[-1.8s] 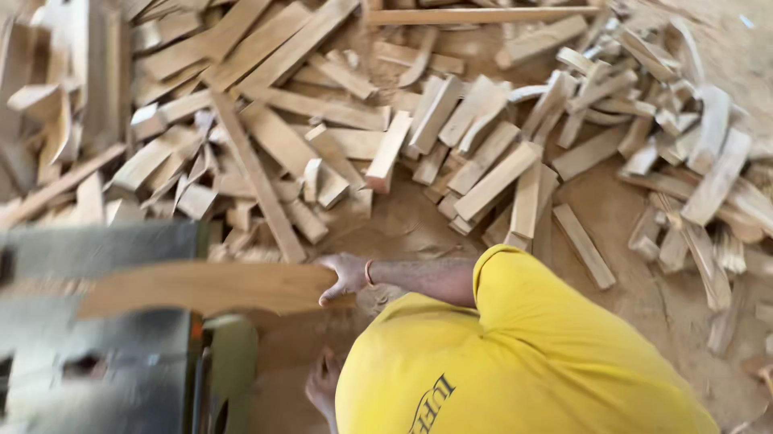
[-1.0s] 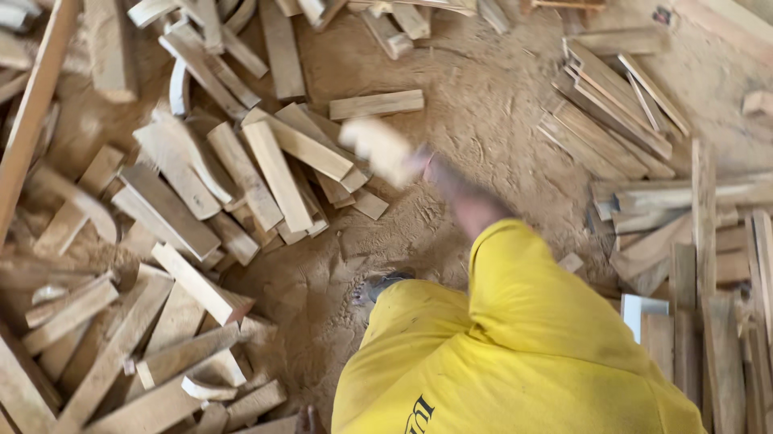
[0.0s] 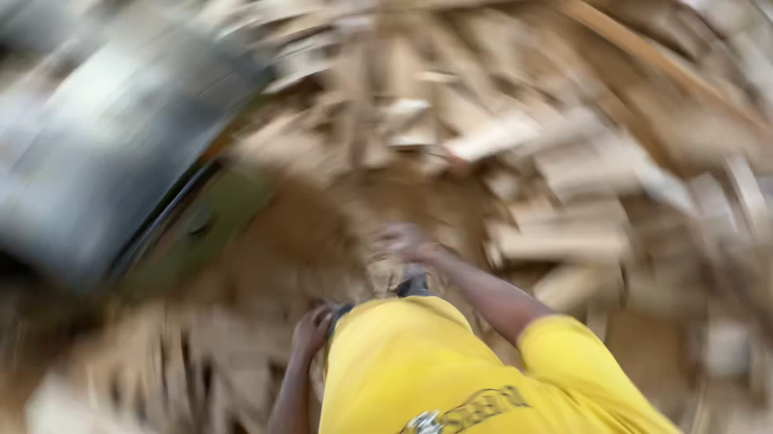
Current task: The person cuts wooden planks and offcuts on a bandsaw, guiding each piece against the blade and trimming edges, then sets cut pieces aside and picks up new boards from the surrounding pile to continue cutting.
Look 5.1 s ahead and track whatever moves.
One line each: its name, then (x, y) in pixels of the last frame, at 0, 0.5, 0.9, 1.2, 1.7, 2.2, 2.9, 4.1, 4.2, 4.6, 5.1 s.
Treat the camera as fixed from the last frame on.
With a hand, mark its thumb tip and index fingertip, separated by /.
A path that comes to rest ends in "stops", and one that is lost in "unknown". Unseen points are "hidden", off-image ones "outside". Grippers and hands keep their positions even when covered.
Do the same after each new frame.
long wooden plank: hidden outside outside outside outside outside (266, 365) (236, 110) (218, 122) (203, 132) (177, 183)
left hand: (337, 304)/(331, 296) (255, 405)/(261, 412) outside outside outside outside outside (188, 234)/(116, 176) (178, 241)/(104, 186) (159, 272)/(80, 221) (218, 258)/(159, 209)
right hand: (372, 247)/(361, 235) (343, 266)/(349, 256) (262, 253)/(265, 241) (264, 294)/(268, 277) (237, 292)/(238, 278) (247, 301)/(247, 286) (288, 353)/(286, 351) (310, 90)/(306, 106) (311, 110)/(315, 127) (317, 23)/outside (263, 83)/(261, 28)

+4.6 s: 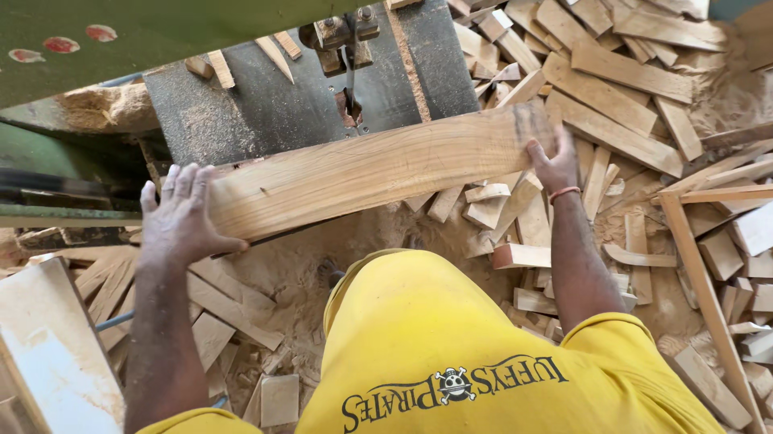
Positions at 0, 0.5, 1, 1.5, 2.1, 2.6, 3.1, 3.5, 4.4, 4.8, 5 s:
long wooden plank: (377, 171) (322, 196) (317, 181) (320, 167) (326, 159) (332, 162) (334, 157) (330, 153) (319, 136) (303, 122) (298, 115)
left hand: (246, 255)/(205, 165) (301, 270)/(280, 196) (311, 253)/(278, 185) (312, 249)/(277, 182) (311, 242)/(276, 177) (314, 250)/(277, 187) (312, 242)/(273, 181) (309, 239)/(271, 176) (301, 218)/(262, 156) (294, 196)/(254, 134) (290, 187)/(250, 123)
right hand: (523, 135)/(548, 118) (444, 151)/(472, 102) (431, 131)/(451, 72) (429, 123)/(449, 61) (425, 116)/(445, 55) (426, 119)/(445, 61) (421, 110)/(440, 49) (419, 108)/(439, 46) (410, 89)/(434, 26) (399, 66)/outside (394, 56)/outside

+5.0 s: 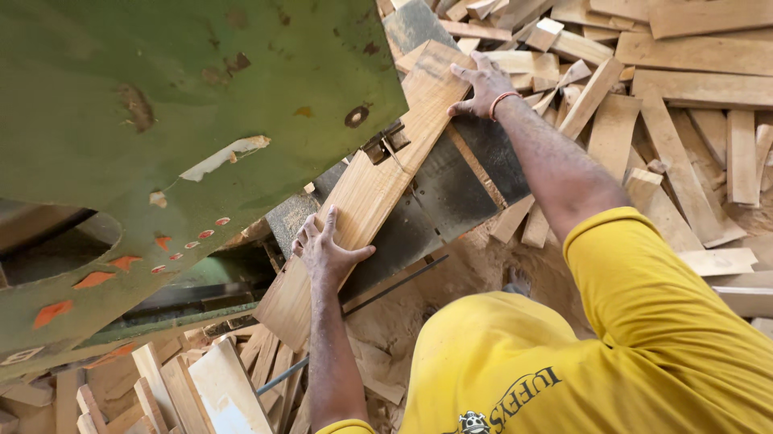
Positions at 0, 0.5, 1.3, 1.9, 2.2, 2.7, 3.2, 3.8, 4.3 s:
long wooden plank: (365, 193) (315, 233) (306, 236) (299, 226) stops
short angled wooden piece: hidden (424, 99) (452, 126) (474, 177) (462, 166) (459, 158) (452, 153) (445, 146) (441, 140)
left hand: (372, 253)/(332, 208) (356, 230)/(306, 198) (349, 182)/(294, 172) (414, 222)/(402, 212) (413, 206)/(406, 202) (410, 201)/(403, 198) (404, 195)/(398, 193) (397, 188)/(392, 186) (393, 181)/(387, 178)
right hand: (434, 119)/(442, 57) (438, 106)/(445, 53) (501, 153)/(466, 76) (522, 206)/(503, 141) (509, 194)/(487, 131) (507, 183)/(480, 123) (501, 178)/(476, 116) (491, 173)/(467, 111) (484, 169)/(459, 105)

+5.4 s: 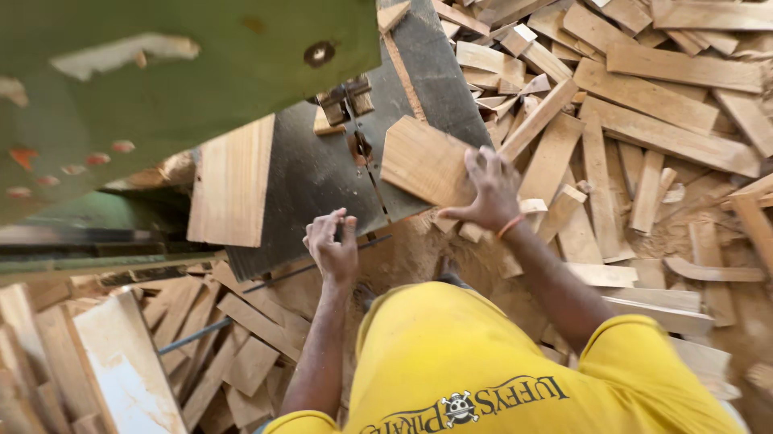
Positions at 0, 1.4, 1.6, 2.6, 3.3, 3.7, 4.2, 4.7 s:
short angled wooden piece: (431, 163) (374, 200) (373, 198) (369, 197) (363, 189) (357, 183) (354, 174) (348, 164)
left hand: (353, 217)/(342, 210) (398, 274)/(358, 216) (396, 272)/(358, 215) (387, 266)/(356, 214) (378, 260)/(346, 203) (370, 257)/(342, 195) (363, 251)/(337, 188) (350, 240)/(331, 176)
right hand: (442, 215)/(469, 153) (411, 237)/(414, 207) (410, 235)/(412, 204) (405, 234)/(408, 205) (391, 255)/(405, 213) (383, 249)/(396, 210) (376, 244)/(391, 207) (367, 237)/(383, 201)

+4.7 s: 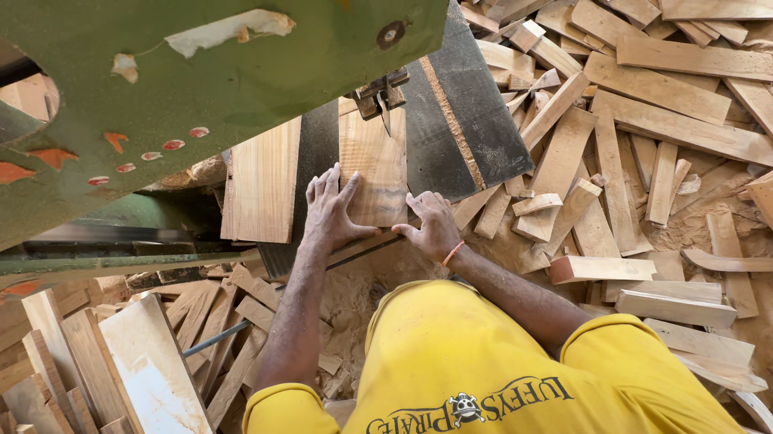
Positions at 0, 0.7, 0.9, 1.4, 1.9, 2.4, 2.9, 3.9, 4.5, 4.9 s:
short angled wooden piece: (373, 159) (365, 151) (362, 144) (351, 135) (380, 173) (380, 168) (378, 162) (376, 157) (373, 152) (370, 147)
left hand: (376, 236)/(356, 172) (363, 226)/(346, 160) (357, 218)/(343, 159) (346, 192)/(335, 148) (404, 236)/(379, 200) (413, 223)/(384, 199) (413, 218)/(383, 195) (413, 211)/(385, 189) (407, 206)/(380, 182) (400, 203)/(374, 179)
right hand: (393, 231)/(408, 195) (378, 221)/(397, 186) (372, 214)/(390, 181) (366, 193)/(383, 161) (427, 216)/(428, 183) (434, 199)/(428, 170) (434, 195)/(429, 166) (432, 186)/(429, 161) (426, 182)/(425, 156) (420, 179)/(421, 155)

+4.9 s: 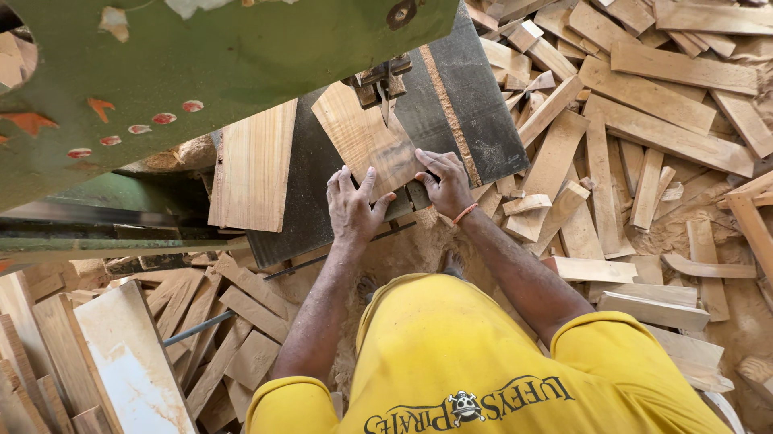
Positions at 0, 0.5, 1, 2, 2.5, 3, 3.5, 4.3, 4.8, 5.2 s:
short angled wooden piece: (366, 139) (365, 131) (388, 182) (369, 176) (367, 170) (368, 183) (377, 222) (436, 184) (434, 154) (429, 143)
left hand: (394, 197)/(369, 171) (386, 191)/(364, 163) (421, 243)/(407, 225) (356, 224)/(338, 162) (348, 218)/(336, 156) (357, 235)/(335, 180) (382, 276)/(345, 238) (403, 226)/(395, 210) (414, 201)/(394, 182) (414, 192)/(397, 176)
right hand: (416, 174)/(418, 149) (411, 171)/(414, 147) (453, 181)/(447, 166) (406, 211)/(414, 181) (401, 204)/(412, 178) (417, 210)/(431, 186) (384, 266)/(370, 266) (466, 186)/(467, 145) (483, 168)/(453, 122) (481, 155)/(447, 111)

